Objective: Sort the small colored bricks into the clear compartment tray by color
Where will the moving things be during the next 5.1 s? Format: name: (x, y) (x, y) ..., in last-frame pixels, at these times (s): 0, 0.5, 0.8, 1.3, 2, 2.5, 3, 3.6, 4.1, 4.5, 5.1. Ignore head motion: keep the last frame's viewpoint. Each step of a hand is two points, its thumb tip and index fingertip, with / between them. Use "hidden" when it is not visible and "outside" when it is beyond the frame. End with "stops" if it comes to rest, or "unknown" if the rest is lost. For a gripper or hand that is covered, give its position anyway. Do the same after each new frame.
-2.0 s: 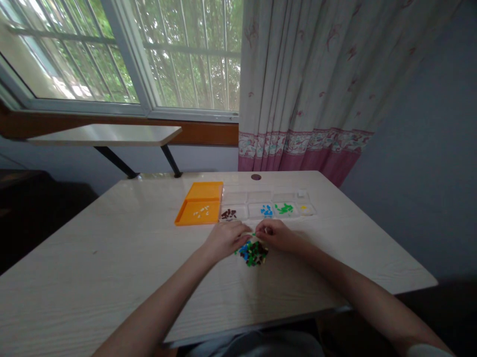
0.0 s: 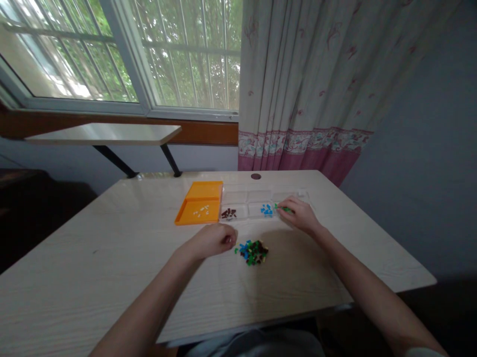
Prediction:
small yellow brick: hidden hidden hidden hidden (247, 234) (251, 234) (261, 220) (266, 218) (301, 205) (303, 207) hidden
small green brick: (236, 251) (236, 251) (236, 251) (236, 251) (236, 251) (236, 251) (236, 251) (238, 247) (242, 242) (245, 239) (250, 233)
left hand: (228, 243)/(232, 247) (232, 238)/(234, 243) (238, 238)/(241, 242) (236, 242)/(239, 245) (241, 235)/(245, 237) (249, 234)/(251, 235) (232, 249)/(235, 248) (239, 252)/(237, 248) (236, 236)/(235, 241) (239, 229)/(239, 233) (251, 232)/(247, 237)
right hand: (280, 210)/(277, 209) (291, 204)/(288, 204) (282, 210)/(278, 209) (266, 228)/(263, 230) (259, 234)/(257, 234) (255, 237)/(252, 235) (265, 223)/(262, 224) (270, 220)/(267, 220) (303, 206)/(301, 208) (306, 202)/(304, 203) (253, 237)/(253, 236)

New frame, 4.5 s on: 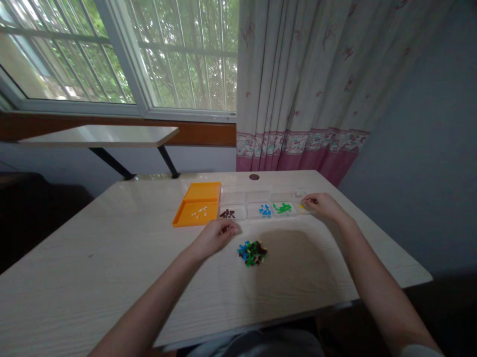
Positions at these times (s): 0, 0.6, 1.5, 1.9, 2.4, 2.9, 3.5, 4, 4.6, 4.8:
small green brick: (244, 239) (249, 234) (265, 219) (274, 208) hidden hidden hidden hidden hidden hidden
small blue brick: hidden hidden hidden (241, 244) (239, 242) (243, 238) (251, 233) (267, 214) (270, 210) hidden
left hand: (238, 230)/(237, 234) (250, 233)/(246, 238) (239, 243)/(242, 246) (238, 241)/(240, 245) (234, 241)/(240, 241) (238, 238)/(242, 240) (246, 236)/(248, 234) (244, 241)/(250, 242) (243, 238)/(245, 241) (243, 233)/(244, 236)
right hand: (304, 202)/(302, 203) (252, 238)/(252, 237) (269, 220)/(267, 222) (276, 211)/(275, 211) (291, 203)/(289, 204) (258, 234)/(257, 235) (256, 235)/(254, 234) (270, 215)/(267, 215) (273, 211)/(270, 211) (272, 208)/(270, 208)

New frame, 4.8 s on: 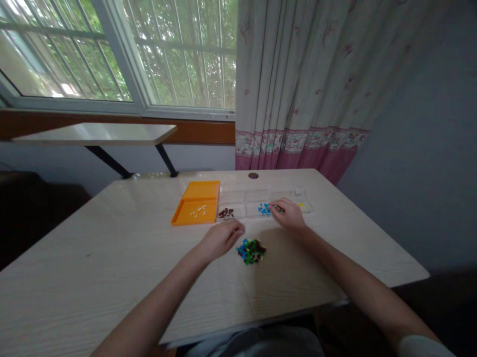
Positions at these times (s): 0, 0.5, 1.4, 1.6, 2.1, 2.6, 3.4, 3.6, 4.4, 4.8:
small blue brick: hidden (247, 229) (260, 216) (262, 214) (267, 207) hidden hidden hidden hidden hidden
small blue brick: hidden hidden (245, 242) (242, 240) (239, 237) (239, 237) (248, 230) (249, 228) (263, 212) (266, 209)
right hand: (271, 207)/(269, 206) (250, 233)/(252, 227) (262, 216)/(260, 216) (264, 214)/(262, 213) (269, 208)/(266, 206) (271, 207)/(268, 205) (252, 234)/(249, 229) (254, 230)/(251, 227) (266, 215)/(261, 212) (268, 212)/(264, 208)

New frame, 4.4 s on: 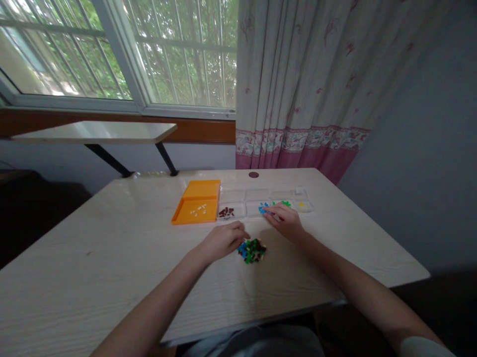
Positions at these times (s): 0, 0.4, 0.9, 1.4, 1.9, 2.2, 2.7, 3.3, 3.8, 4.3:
small cream brick: hidden hidden hidden (249, 231) (250, 230) (245, 225) (238, 217) (202, 207) hidden hidden
small cream brick: hidden hidden hidden hidden hidden hidden hidden (260, 239) (261, 232) (252, 231)
left hand: (243, 239)/(250, 239) (242, 239)/(245, 240) (242, 236)/(243, 238) (246, 232)/(247, 232) (247, 231)/(249, 231) (241, 226)/(244, 224) (234, 220)/(236, 217) (202, 208)/(199, 210) (208, 207)/(208, 207) (250, 232)/(251, 232)
right hand: (266, 214)/(262, 211) (268, 211)/(265, 208) (270, 208)/(267, 204) (252, 234)/(250, 232) (253, 232)/(253, 230) (258, 231)/(258, 231) (262, 242)/(261, 240) (264, 238)/(261, 239) (263, 231)/(262, 232) (257, 228)/(255, 228)

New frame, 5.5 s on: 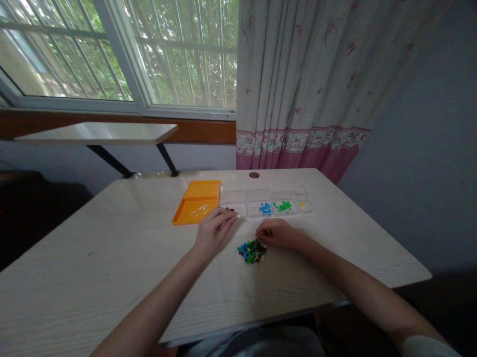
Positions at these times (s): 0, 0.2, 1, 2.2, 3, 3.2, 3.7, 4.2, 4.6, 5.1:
small cream brick: (238, 216) (238, 216) (203, 209) hidden hidden hidden hidden hidden hidden hidden
small cream brick: hidden hidden (256, 238) (251, 230) (237, 220) (233, 216) (213, 210) hidden hidden hidden
small cream brick: hidden hidden hidden hidden hidden hidden (263, 242) (262, 233) (253, 231) (249, 228)
left hand: (234, 219)/(238, 216) (234, 219)/(238, 216) (200, 208)/(199, 209) (249, 231)/(251, 231) (235, 221)/(237, 220) (231, 218)/(232, 216) (213, 211)/(211, 212) (200, 210)/(199, 209) (250, 234)/(252, 230) (245, 230)/(247, 230)
right hand: (261, 237)/(258, 237) (261, 238)/(258, 237) (262, 238)/(257, 239) (254, 230)/(253, 230) (265, 242)/(262, 242) (268, 249)/(264, 246) (267, 244)/(264, 244) (264, 234)/(264, 235) (253, 232)/(253, 233) (254, 232)/(254, 234)

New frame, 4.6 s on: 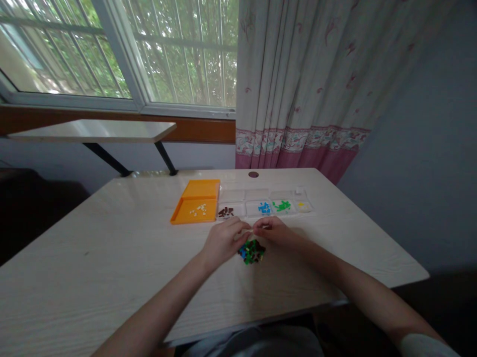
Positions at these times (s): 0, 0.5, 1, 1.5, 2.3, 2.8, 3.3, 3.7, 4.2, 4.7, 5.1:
small cream brick: (252, 231) (248, 228) (232, 216) (221, 208) hidden hidden hidden hidden hidden hidden hidden
small brown brick: hidden hidden hidden hidden (255, 231) (250, 229) (249, 230) (234, 212) (229, 206) hidden hidden
small green brick: hidden hidden hidden hidden hidden hidden hidden hidden (253, 241) (253, 229) (251, 230)
left hand: (249, 234)/(251, 230) (244, 230)/(246, 229) (229, 218)/(231, 216) (220, 211)/(220, 210) (202, 207)/(203, 207) (248, 234)/(248, 231) (246, 233)/(248, 231) (230, 217)/(232, 212) (226, 209)/(226, 206) (245, 231)/(245, 228) (248, 233)/(249, 229)
right hand: (252, 231)/(252, 233) (253, 232)/(253, 233) (263, 246)/(257, 244) (262, 245)/(257, 243) (260, 231)/(256, 231) (256, 230)/(252, 230) (255, 231)/(252, 230) (255, 241)/(253, 239) (256, 242)/(253, 240) (254, 229)/(257, 228) (252, 230)/(254, 229)

